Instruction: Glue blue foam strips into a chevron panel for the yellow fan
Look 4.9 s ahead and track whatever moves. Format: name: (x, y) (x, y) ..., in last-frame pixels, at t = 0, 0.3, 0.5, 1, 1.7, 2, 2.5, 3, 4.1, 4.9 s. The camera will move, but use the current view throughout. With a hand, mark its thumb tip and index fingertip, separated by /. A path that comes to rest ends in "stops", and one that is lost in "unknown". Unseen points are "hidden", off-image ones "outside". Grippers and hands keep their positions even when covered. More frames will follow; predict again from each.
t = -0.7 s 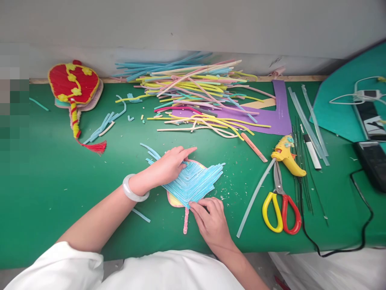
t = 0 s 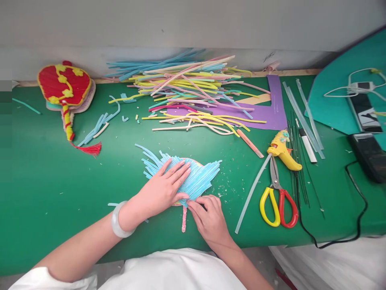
single blue foam strip: (115, 205) (115, 205) (115, 205) (115, 205) (130, 212) (145, 225) (161, 211) (160, 204) (164, 194) (164, 193)
left hand: (189, 198)/(192, 173) (190, 201)/(192, 171) (187, 192)/(192, 171) (185, 190)/(192, 170) (129, 219)/(135, 213) (134, 229)/(144, 231) (137, 227)/(139, 225) (157, 204)/(156, 206) (159, 191)/(154, 197) (158, 189)/(154, 195)
right hand: (192, 206)/(187, 203) (192, 207)/(187, 204) (201, 208)/(194, 204) (210, 205)/(205, 200) (204, 223)/(199, 218) (167, 240)/(160, 231) (182, 229)/(178, 227) (180, 221)/(176, 219) (188, 212)/(187, 209) (181, 207)/(181, 203)

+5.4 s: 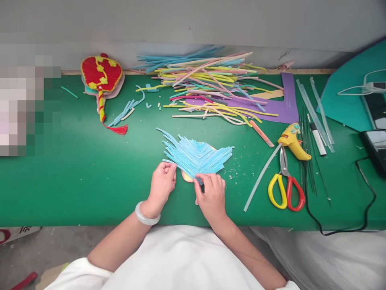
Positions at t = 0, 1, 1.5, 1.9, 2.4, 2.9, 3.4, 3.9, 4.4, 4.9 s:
left hand: (179, 162)/(174, 168) (184, 167)/(180, 172) stops
right hand: (197, 180)/(196, 177) (196, 179)/(196, 177) (196, 179)/(196, 177) (196, 180)/(196, 177) (196, 180)/(195, 177) (196, 180)/(195, 177) (196, 180)/(195, 177) (208, 180)/(207, 178) (313, 194)/(308, 190) (305, 160)/(311, 153)

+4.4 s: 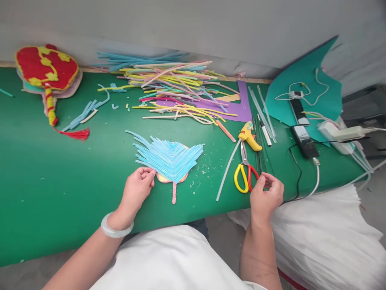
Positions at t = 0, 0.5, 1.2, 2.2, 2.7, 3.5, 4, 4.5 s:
blue chevron strip panel: (169, 158) (169, 158) (169, 158) (169, 158) (174, 157) (176, 154) (171, 150) (171, 150)
yellow fan with pink handle: (173, 165) (173, 165) (173, 165) (173, 165) (170, 168) (112, 167) (73, 178) (77, 178)
single blue foam strip: (156, 171) (156, 172) (154, 173) (148, 175) (158, 185) (134, 187) (102, 186) (146, 179)
left hand: (158, 169)/(153, 173) (157, 170)/(154, 174) (155, 171)/(151, 174) (151, 174)/(148, 179) (160, 187)/(159, 190) (133, 190)/(131, 195) (107, 188)/(106, 193) (148, 179)/(146, 183)
right hand: (263, 177)/(260, 175) (257, 151)/(261, 145) (200, 170)/(200, 163) (185, 157)/(191, 161) (189, 154)/(193, 158) (190, 149)/(193, 152) (249, 144)/(252, 137) (249, 145)/(255, 133)

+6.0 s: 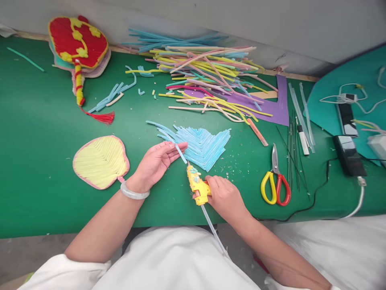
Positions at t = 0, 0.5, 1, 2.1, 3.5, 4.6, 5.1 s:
yellow hot glue gun: (198, 186) (199, 186) (199, 187) (204, 189) (210, 193) (206, 190) (210, 192)
right hand: (200, 190)/(205, 182) (200, 189)/(207, 185) (200, 189)/(207, 187) (210, 190)/(213, 192) (216, 194)/(218, 196) (211, 190)/(214, 192) (216, 193)/(217, 196)

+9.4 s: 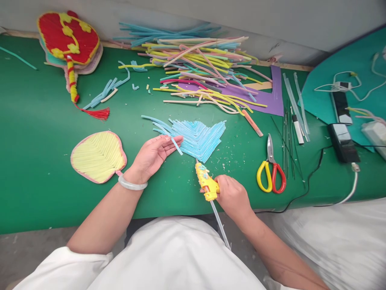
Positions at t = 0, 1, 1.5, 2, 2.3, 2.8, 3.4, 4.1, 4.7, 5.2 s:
single blue foam strip: (171, 138) (171, 137) (178, 156) (180, 154) (184, 151) (184, 158) (182, 154) stops
yellow hot glue gun: (207, 183) (225, 168) (250, 146) stops
left hand: (172, 137)/(173, 140) (171, 137)/(171, 139) (183, 157)/(179, 160) (182, 154)/(182, 157) (187, 151)/(185, 154) (178, 163)/(184, 158) (176, 153)/(180, 155) (177, 151)/(181, 153) stops
right hand: (209, 184)/(216, 188) (223, 171)/(228, 168) (248, 154)/(253, 143) (251, 147)/(252, 134) (205, 154)/(203, 152) (198, 162)/(197, 164) (200, 142)/(196, 142) stops

